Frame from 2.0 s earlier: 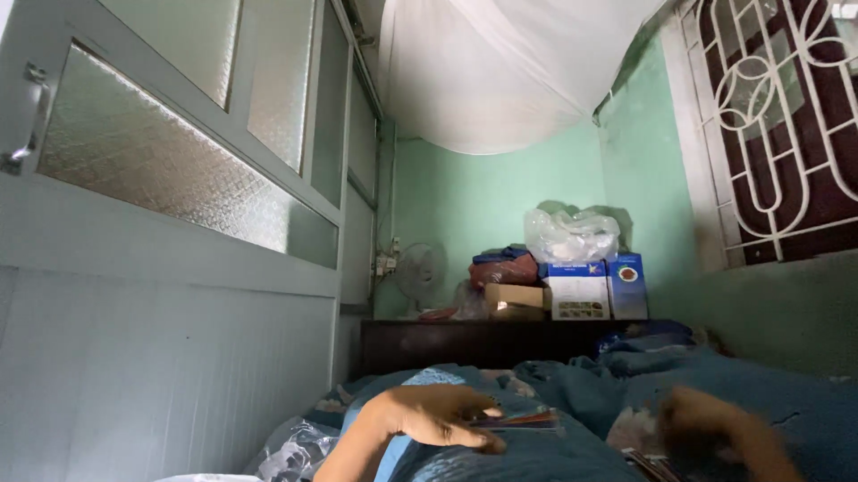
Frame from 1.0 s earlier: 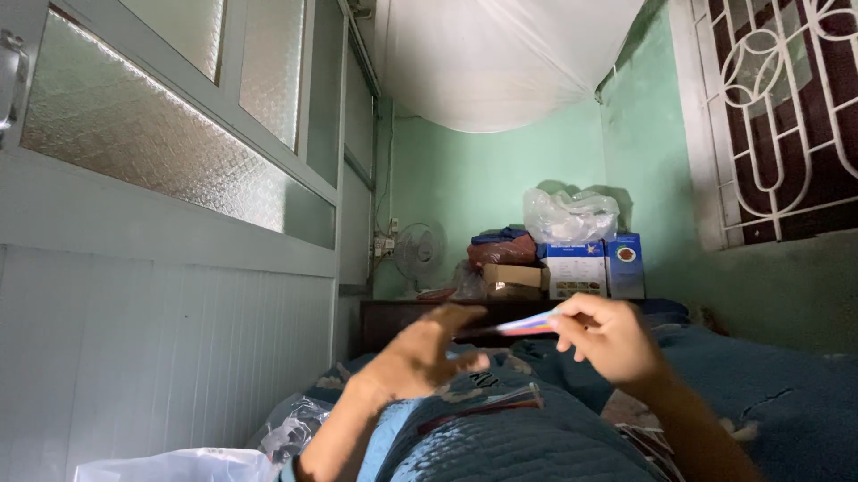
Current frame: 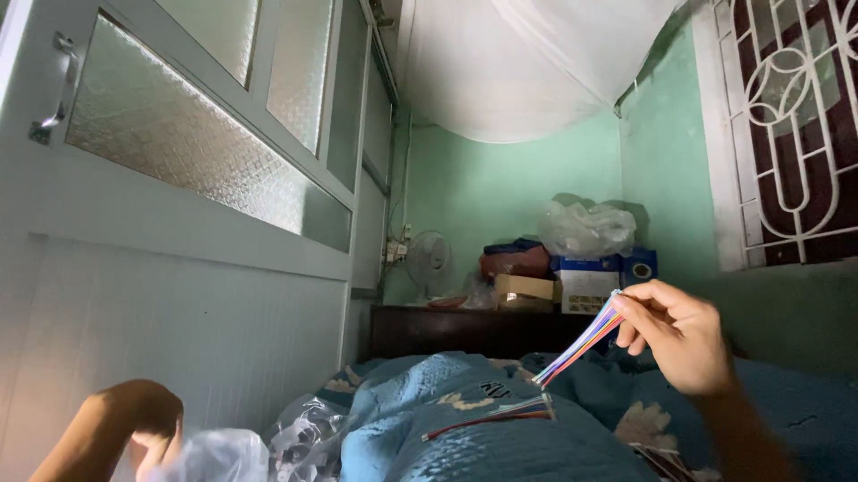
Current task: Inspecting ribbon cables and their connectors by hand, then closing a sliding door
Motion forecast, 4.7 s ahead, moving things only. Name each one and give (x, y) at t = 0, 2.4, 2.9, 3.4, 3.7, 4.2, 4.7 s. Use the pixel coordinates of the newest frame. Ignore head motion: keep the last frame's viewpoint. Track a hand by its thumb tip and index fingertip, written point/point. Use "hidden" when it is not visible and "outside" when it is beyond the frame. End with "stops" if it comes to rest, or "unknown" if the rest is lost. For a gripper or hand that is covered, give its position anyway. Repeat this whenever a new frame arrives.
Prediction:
multicolored ribbon cable: (579, 343) (585, 346) (585, 347) (582, 347) (585, 348) (595, 333) (610, 332)
translucent white plastic bag: (214, 458) hidden hidden hidden (245, 420) (240, 469) (240, 469)
right hand: (617, 299)/(609, 305) (622, 301)/(613, 308) (623, 303)/(613, 309) (622, 304)/(610, 311) (624, 302)/(612, 309) (637, 294)/(630, 295) (662, 282)/(660, 263)

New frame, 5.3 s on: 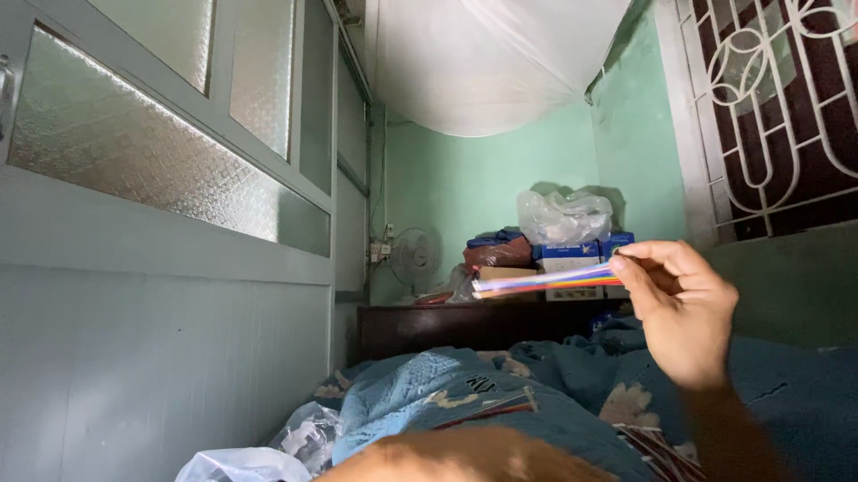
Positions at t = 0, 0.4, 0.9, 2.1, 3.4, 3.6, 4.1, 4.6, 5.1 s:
multicolored ribbon cable: (547, 280) (455, 255) (437, 248) (489, 271) (533, 330) (526, 343) (537, 337) (546, 337) (536, 340)
left hand: (578, 475)/(625, 480) (502, 280)/(520, 286) (470, 293)/(472, 294) (476, 319)/(480, 324) (499, 284)/(501, 274) (514, 280)/(511, 272) (505, 267)/(503, 274) (502, 285)/(498, 275) (506, 282)/(502, 284)
right hand: (617, 261)/(621, 253) (524, 273)/(525, 281) (484, 285)/(483, 276) (469, 309)/(464, 307) (507, 281)/(519, 293) (494, 299)/(510, 311) (487, 287)/(492, 294) (492, 288)/(497, 300) (500, 301)/(502, 306)

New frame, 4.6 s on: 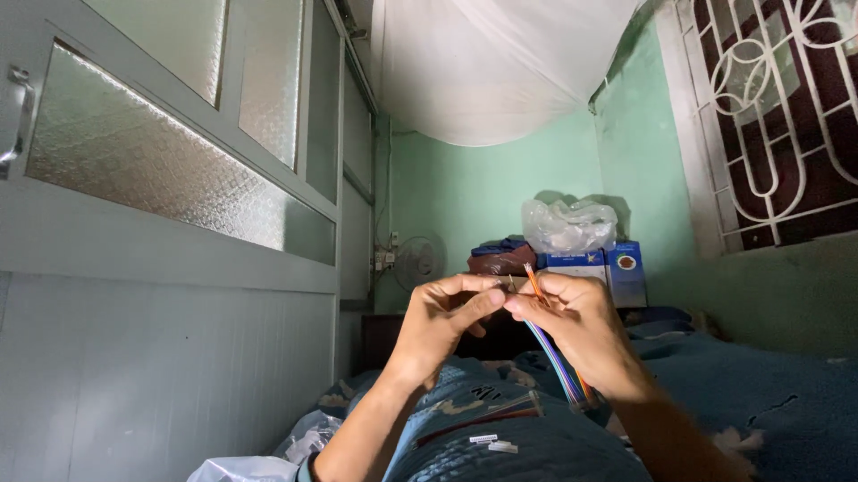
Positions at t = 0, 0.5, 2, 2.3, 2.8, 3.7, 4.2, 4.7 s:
multicolored ribbon cable: (552, 348) (542, 351) (576, 344) (571, 336) (564, 330) (570, 333) (575, 331) (579, 337)
small white connector housing: (483, 438) (483, 438) hidden (494, 304) (483, 288) (486, 277) (492, 275) (494, 277)
left hand: (507, 294)/(502, 284) (511, 291)/(507, 294) (464, 371)/(504, 369) (493, 324)/(491, 300) (491, 299)/(480, 281) (481, 274)/(488, 267) (487, 272)/(494, 263) (493, 282)/(493, 261)
right hand: (496, 298)/(502, 309) (505, 311)/(507, 315) (528, 302)/(532, 311) (522, 295)/(527, 306) (516, 295)/(521, 299) (510, 294)/(511, 300) stops

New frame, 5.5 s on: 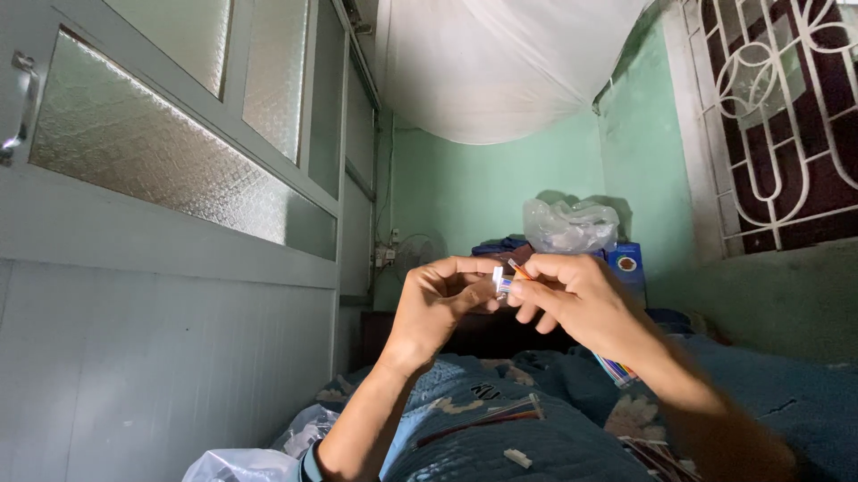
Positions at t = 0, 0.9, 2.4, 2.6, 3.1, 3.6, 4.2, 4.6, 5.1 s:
multicolored ribbon cable: (587, 337) (524, 279) (552, 308) (532, 283) (526, 289) (548, 340) (560, 346) (563, 348) (573, 338)
small white connector housing: (499, 278) (502, 276) (537, 230) (519, 214) (505, 230) (494, 280) hidden hidden hidden
left hand: (499, 287)/(502, 265) (498, 277)/(504, 268) (542, 318)/(536, 318) (551, 343)/(549, 350) (546, 352)/(544, 356) (528, 291)/(506, 255) (521, 271)/(516, 280) (518, 271)/(515, 283) (506, 279)/(512, 275)
right hand: (506, 290)/(509, 303) (514, 285)/(513, 300) (531, 248)/(521, 249) (528, 257)/(519, 261) (531, 285)/(526, 279) (525, 294)/(523, 291) (527, 295)/(525, 293) (525, 293)/(524, 295) (533, 282)/(533, 285)

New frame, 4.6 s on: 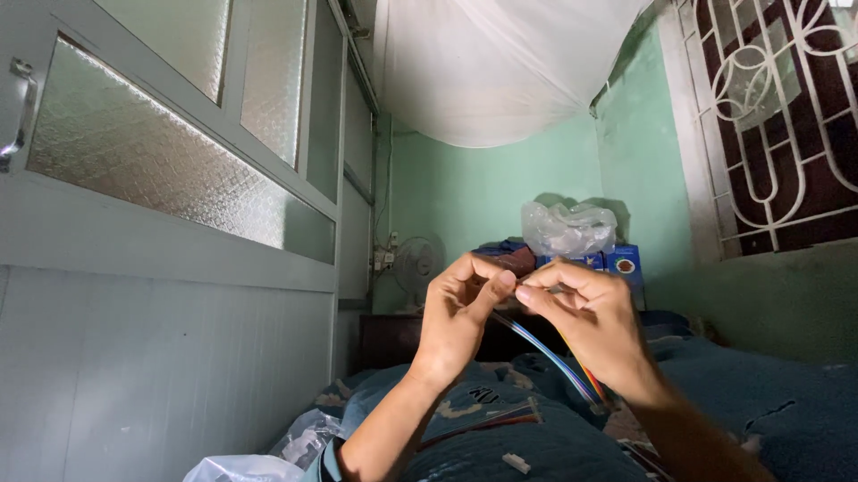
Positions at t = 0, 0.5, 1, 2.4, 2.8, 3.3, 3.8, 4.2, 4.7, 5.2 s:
multicolored ribbon cable: (559, 349) (569, 340) (569, 342) (569, 341) (564, 334) (553, 337) (492, 304) (576, 336) hidden hidden
multicolored ribbon cable: (479, 423) (479, 423) (479, 423) (479, 423) (479, 423) (479, 423) (479, 423) (479, 423) (504, 373) (509, 266)
small white connector housing: hidden hidden (511, 277) (511, 277) (514, 277) (504, 270) (443, 239) (533, 322) hidden hidden
left hand: (514, 273)/(511, 285) (503, 281)/(509, 278) (506, 278)/(514, 267) (514, 284)/(513, 269) (516, 283)/(516, 275) (512, 276)/(512, 264) (454, 243)/(453, 231) (519, 395)/(515, 357) (501, 375)/(492, 391) (495, 287)/(489, 268)
right hand: (521, 295)/(520, 297) (529, 284)/(530, 288) (528, 286)/(530, 291) (530, 286)/(522, 293) (530, 282)/(525, 288) (516, 288)/(516, 289) (531, 335)/(526, 356) (583, 353)/(597, 376) (581, 354)/(570, 356) (555, 302)/(552, 303)

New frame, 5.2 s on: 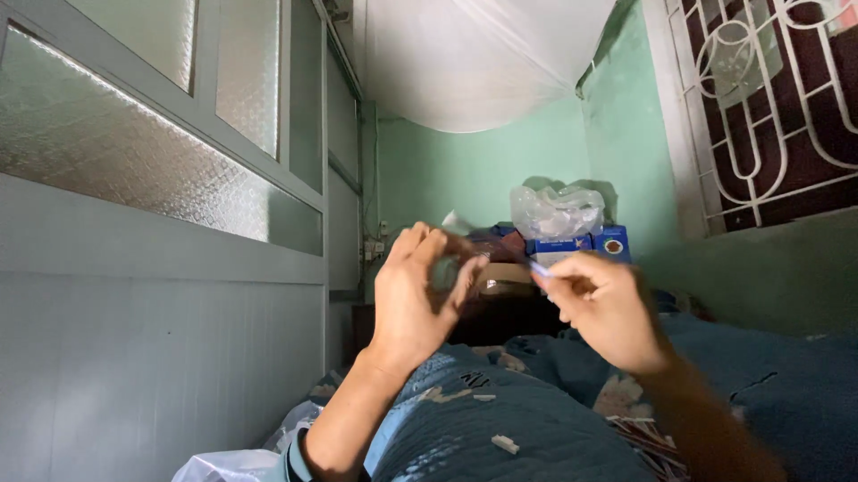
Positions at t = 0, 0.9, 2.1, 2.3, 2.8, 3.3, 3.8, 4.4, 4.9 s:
multicolored ribbon cable: (496, 249) (506, 222) (523, 234) (528, 244) (551, 265) (553, 305) (545, 330) (568, 326) (571, 325)
left hand: (483, 271)/(477, 252) (498, 284)/(486, 261) (505, 293)/(484, 254) (507, 303)/(490, 258) (529, 323)/(515, 261) (523, 313)/(522, 272) (529, 270)/(518, 270) (508, 401)/(520, 381) (511, 461)/(524, 457)
right hand: (544, 284)/(541, 284) (501, 283)/(497, 279) (507, 285)/(501, 279) (503, 292)/(494, 284) (524, 260)/(519, 254) (533, 252)/(534, 254) (515, 290)/(523, 300) (525, 285)/(523, 292) (528, 288)/(528, 300)

